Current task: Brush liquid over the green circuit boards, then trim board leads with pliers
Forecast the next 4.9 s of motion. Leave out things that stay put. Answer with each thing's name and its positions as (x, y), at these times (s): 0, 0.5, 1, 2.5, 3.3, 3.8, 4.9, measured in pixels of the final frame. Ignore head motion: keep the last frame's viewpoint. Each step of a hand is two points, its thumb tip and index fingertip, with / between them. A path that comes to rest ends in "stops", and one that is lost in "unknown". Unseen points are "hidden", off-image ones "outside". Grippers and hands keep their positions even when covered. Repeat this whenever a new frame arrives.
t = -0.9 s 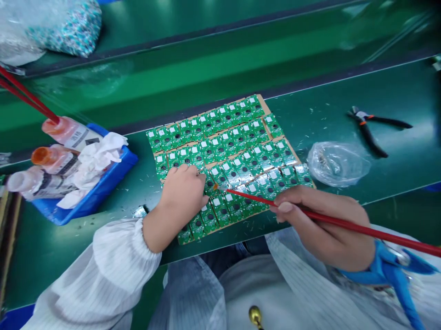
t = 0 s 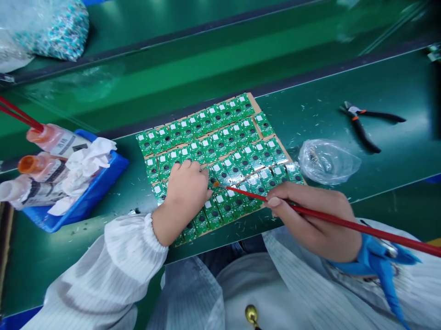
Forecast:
long red-handled brush: (332, 219) (342, 209) (359, 211) (396, 186) (418, 183) (409, 187) (430, 170)
left hand: (209, 188)/(203, 179) (219, 184)/(213, 173) (217, 184)/(213, 174) (244, 173)/(233, 162) (242, 173)/(232, 163) (251, 168)/(239, 156) (255, 164)/(245, 151)
right hand: (271, 196)/(273, 211) (275, 187)/(274, 201) (298, 191)/(296, 204) (315, 165)/(309, 179) (343, 163)/(337, 180) (321, 163)/(318, 177) (346, 151)/(341, 169)

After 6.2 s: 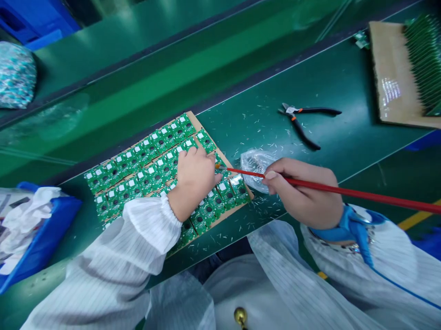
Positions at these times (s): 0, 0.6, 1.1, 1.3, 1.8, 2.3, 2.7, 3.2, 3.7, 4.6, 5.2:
long red-handled brush: (332, 189) (348, 188) (409, 217) (417, 219) (391, 226) (411, 237) (406, 238) (371, 258) (396, 265) (365, 275) (365, 271)
left hand: (218, 174)/(211, 161) (219, 173)/(211, 160) (242, 200)/(234, 181) (239, 199)/(231, 178) (240, 199)/(231, 176) (240, 198)/(230, 176) (233, 206)/(219, 179) (228, 206)/(218, 183) (233, 205)/(219, 183) (221, 211)/(207, 194) (226, 208)/(211, 194)
right hand: (269, 171)/(268, 185) (287, 172)/(285, 185) (340, 191)/(338, 206) (346, 195)/(343, 211) (312, 200)/(310, 214) (328, 208)/(325, 224) (319, 210)/(319, 223) (294, 225)/(285, 231) (312, 231)/(308, 242) (284, 238)/(276, 248) (286, 235)/(281, 245)

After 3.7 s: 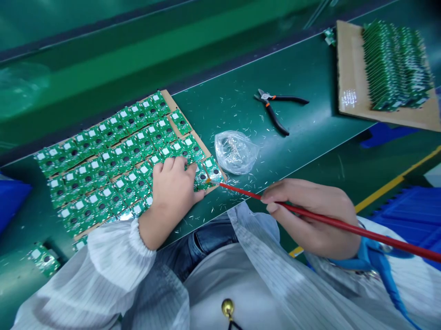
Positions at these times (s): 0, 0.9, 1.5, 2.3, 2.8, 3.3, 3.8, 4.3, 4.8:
long red-handled brush: (329, 221) (305, 233) (305, 229) (299, 231) (287, 238) (279, 232) (288, 237) (260, 251) (271, 257)
left hand: (207, 189)/(194, 168) (195, 196)/(182, 178) (200, 192)/(185, 179) (185, 201)/(173, 182) (186, 201)/(174, 185) (186, 201)/(174, 185) (179, 212)/(168, 188) (175, 211)/(166, 194) (174, 210)/(167, 193)
right hand: (268, 201)/(264, 211) (244, 210)/(237, 220) (246, 207)/(241, 216) (239, 211)/(235, 221) (229, 219)/(224, 232) (226, 214)/(222, 226) (232, 219)/(229, 229) (211, 232)/(206, 243) (214, 230)/(207, 242)

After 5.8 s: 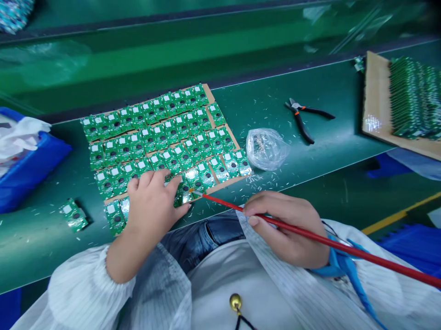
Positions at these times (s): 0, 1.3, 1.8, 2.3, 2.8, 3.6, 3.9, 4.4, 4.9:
long red-handled brush: (317, 237) (300, 234) (283, 231) (268, 252) (273, 242) (253, 254) (255, 247) (213, 242) (228, 264)
left hand: (184, 200)/(180, 178) (185, 198)/(181, 181) (173, 207)/(167, 187) (175, 204)/(170, 189) (171, 207)/(164, 187) (165, 210)/(160, 193) (162, 211)/(155, 192) (153, 215)/(146, 198) (154, 214)/(148, 196)
right hand: (251, 213)/(246, 220) (236, 204)/(235, 219) (222, 206)/(221, 223) (210, 218)/(211, 235) (217, 212)/(216, 232) (197, 220)/(199, 237) (203, 218)/(202, 236) (170, 220)/(174, 235) (179, 227)/(179, 246)

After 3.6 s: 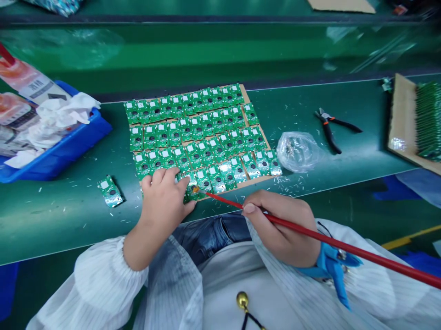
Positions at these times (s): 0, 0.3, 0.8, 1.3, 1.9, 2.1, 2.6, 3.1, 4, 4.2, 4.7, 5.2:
long red-handled brush: (318, 237) (322, 228) (272, 223) (298, 241) (273, 246) (288, 251) (266, 247) (267, 261) (262, 257) (252, 259) (228, 278) (241, 258)
left hand: (191, 199)/(187, 181) (188, 199)/(184, 179) (179, 201)/(174, 184) (179, 201)/(175, 183) (180, 201)/(175, 183) (180, 200)/(176, 183) (169, 207)/(164, 186) (170, 205)/(166, 187) (162, 208)/(157, 186) (152, 211)/(149, 190) (157, 209)/(153, 192) (158, 209)/(153, 192)
right hand: (247, 204)/(248, 220) (256, 201)/(254, 219) (220, 201)/(222, 216) (232, 207)/(232, 225) (220, 218)/(213, 226) (228, 220)/(220, 229) (212, 222)/(205, 229) (211, 228)/(203, 239) (210, 228)/(203, 239) (197, 228)/(190, 237) (181, 242)/(175, 249) (186, 226)/(186, 241)

